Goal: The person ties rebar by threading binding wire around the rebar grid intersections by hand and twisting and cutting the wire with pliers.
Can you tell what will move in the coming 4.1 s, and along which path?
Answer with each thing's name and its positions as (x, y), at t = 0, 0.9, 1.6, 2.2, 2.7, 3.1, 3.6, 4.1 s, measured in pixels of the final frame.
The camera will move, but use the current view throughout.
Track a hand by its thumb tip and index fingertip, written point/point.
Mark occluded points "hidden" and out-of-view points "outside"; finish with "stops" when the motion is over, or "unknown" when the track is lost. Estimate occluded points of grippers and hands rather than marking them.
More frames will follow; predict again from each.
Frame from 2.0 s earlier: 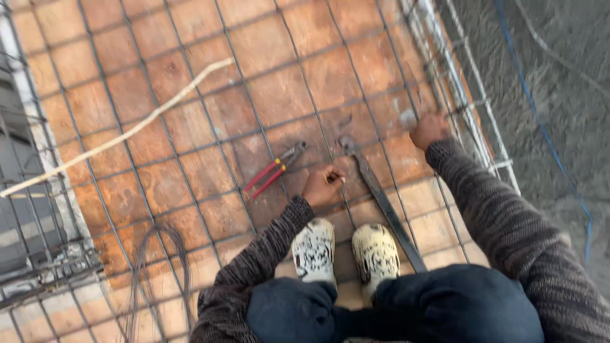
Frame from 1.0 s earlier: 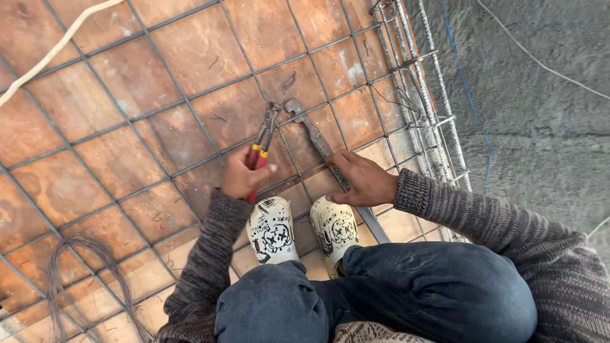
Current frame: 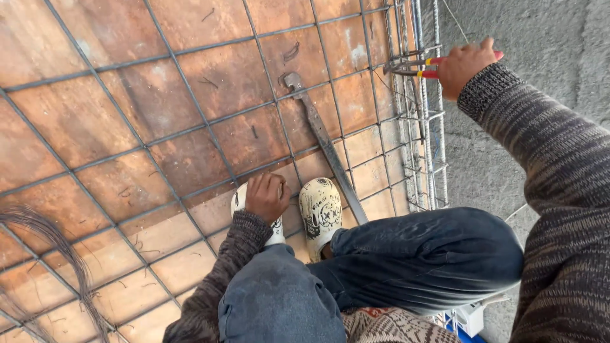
red-handled pliers: (422, 68) (406, 74) (407, 80) (402, 92) (397, 93) (398, 71) (396, 70) (393, 70)
short bunch of binding wire: (391, 89) (388, 89) (390, 94) (384, 105) (381, 94) hidden hidden hidden
left hand: (284, 188)/(280, 186) (284, 183)/(280, 182) (285, 184)/(280, 181) (286, 187)/(280, 184) (290, 186)/(278, 180) (297, 189)/(280, 179) stops
right hand: (452, 85)/(453, 73) (422, 93)/(435, 78) (415, 92)/(438, 76) (409, 103)/(421, 113) (402, 116)/(405, 112) (418, 78)/(434, 62) (405, 71)/(409, 58) (420, 85)/(430, 75)

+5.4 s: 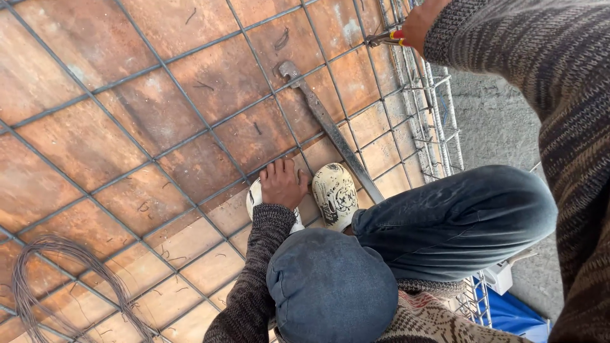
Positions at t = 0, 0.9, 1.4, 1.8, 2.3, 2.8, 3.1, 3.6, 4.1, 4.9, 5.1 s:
red-handled pliers: (392, 38) (399, 53) (407, 48) (373, 133) (346, 139) (262, 137) (324, 154) stops
short bunch of binding wire: hidden (367, 62) (374, 43) (330, 110) outside (179, 121) (287, 137) (335, 142) (344, 110) (356, 116) (347, 120)
left hand: (301, 171)/(290, 168) (298, 172)/(289, 168) (304, 173)/(295, 166) (288, 138)/(278, 109) (141, 55)/(162, 64) (174, 154)/(188, 161) (256, 155)/(262, 164) (316, 125)/(309, 135) (321, 119)/(319, 113) (345, 123)/(351, 108) (328, 125)/(327, 117)
right hand: (420, 51)/(429, 33) (426, 81)/(429, 67) (409, 65)/(423, 67) (370, 141)/(378, 133) (335, 155)/(323, 145) (275, 163)/(270, 147) (307, 164)/(307, 116) (348, 152)/(344, 145) (360, 124)/(354, 116) (377, 128)/(366, 121) (363, 124)/(354, 116)

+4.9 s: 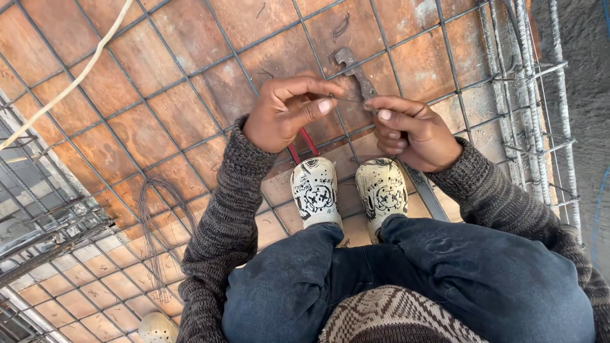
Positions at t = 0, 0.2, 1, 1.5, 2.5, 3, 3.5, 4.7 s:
red-handled pliers: (299, 141) (299, 141) (299, 141) (299, 141) (299, 141) (299, 141) (299, 141) (266, 125)
short bunch of binding wire: (353, 101) (360, 106) (430, 103) (422, 78) (390, 67) (373, 63) (409, 36) (428, 45)
left hand: (330, 107)/(340, 93) (334, 109)/(336, 101) (355, 64)/(359, 51) (361, 53)/(372, 30) (387, 53)/(391, 41) (382, 47)/(383, 46) (396, 46)/(394, 41) (289, 108)/(261, 100)
right hand: (385, 117)/(371, 108) (383, 111)/(373, 102) (441, 83)/(435, 77) (424, 58)/(414, 53) (392, 73)/(390, 62) (395, 51)/(397, 48) (381, 63)/(384, 65) (390, 49)/(401, 61)

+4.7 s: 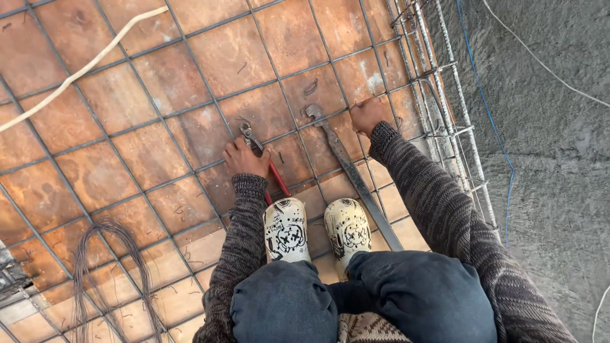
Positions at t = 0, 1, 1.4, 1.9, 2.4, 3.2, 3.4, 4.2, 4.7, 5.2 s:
red-handled pliers: (262, 157) (368, 129) (399, 114) (390, 110) (373, 112) (370, 119) (367, 101) (373, 101) (377, 113) (371, 118)
short bunch of binding wire: (381, 107) (342, 134) (375, 133) (378, 136) (367, 136) (366, 139) (357, 123) (358, 108) (362, 131) (342, 111)
left hand: (267, 150)/(241, 141) (338, 125)/(340, 120) (376, 139)/(375, 148) (372, 134)/(372, 132) (369, 136)/(370, 133) (330, 165)/(342, 173) (325, 178)/(334, 181) (294, 201)/(300, 194) (292, 199)/(299, 191) (288, 198)/(295, 189)
right hand: (353, 107)/(361, 117) (383, 142)/(385, 132) (414, 121)/(412, 116) (397, 126)/(400, 115) (378, 125)/(388, 113) (386, 131)/(381, 113) (375, 105)/(378, 81) (399, 100)/(406, 79) (402, 128)/(402, 103) (393, 122)/(401, 104)

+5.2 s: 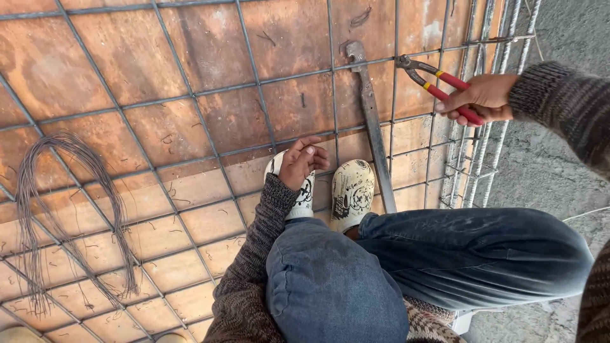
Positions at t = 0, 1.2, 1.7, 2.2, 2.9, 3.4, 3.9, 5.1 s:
red-handled pliers: (432, 79) (390, 181) (420, 128) (425, 125) stops
short bunch of binding wire: (404, 61) (364, 160) (194, 49) (431, 86) (427, 95) (458, 87) (484, 27) (428, 61)
left hand: (310, 148)/(319, 140) (375, 153)/(370, 164) (216, 69)/(209, 98) (441, 67)/(410, 83) (413, 82)/(387, 98) (435, 32)/(434, 22) outside outside
right hand: (463, 93)/(478, 73) (407, 203)/(397, 186) (419, 156)/(423, 146) (454, 129)/(478, 92) (436, 128)/(441, 105) (479, 70)/(471, 59) (488, 36)/(477, 31) (470, 13)/(465, 6)

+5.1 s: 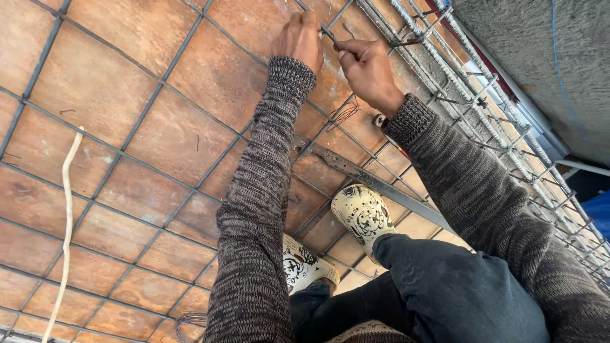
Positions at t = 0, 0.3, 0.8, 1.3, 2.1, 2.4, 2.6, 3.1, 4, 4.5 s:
red-handled pliers: (386, 127) (386, 127) (386, 127) (386, 127) (386, 127) (386, 127) (386, 127) (386, 127) (386, 127) (399, 139)
short bunch of binding wire: (343, 107) (349, 93) (327, 97) (319, 33) (322, 25) (319, 29) (347, 30) (351, 36) (357, 47) (357, 47)
left hand: (315, 38)/(308, 22) (318, 40)/(314, 26) (324, 45)/(324, 28) (320, 39)/(325, 30) (314, 39)/(314, 36) (319, 18)/(317, 20) (333, 19)/(325, 20) (193, 144)/(202, 122) (279, 284)/(276, 272) (267, 252)/(266, 251)
right hand: (341, 50)/(333, 43) (344, 44)/(333, 43) (327, 58)/(323, 55) (328, 32)/(329, 27) (329, 37)/(331, 31) (329, 39)/(328, 42) (313, 49)/(310, 37) (303, 61)/(285, 32) (323, 155)/(306, 131) (410, 171)/(413, 151)

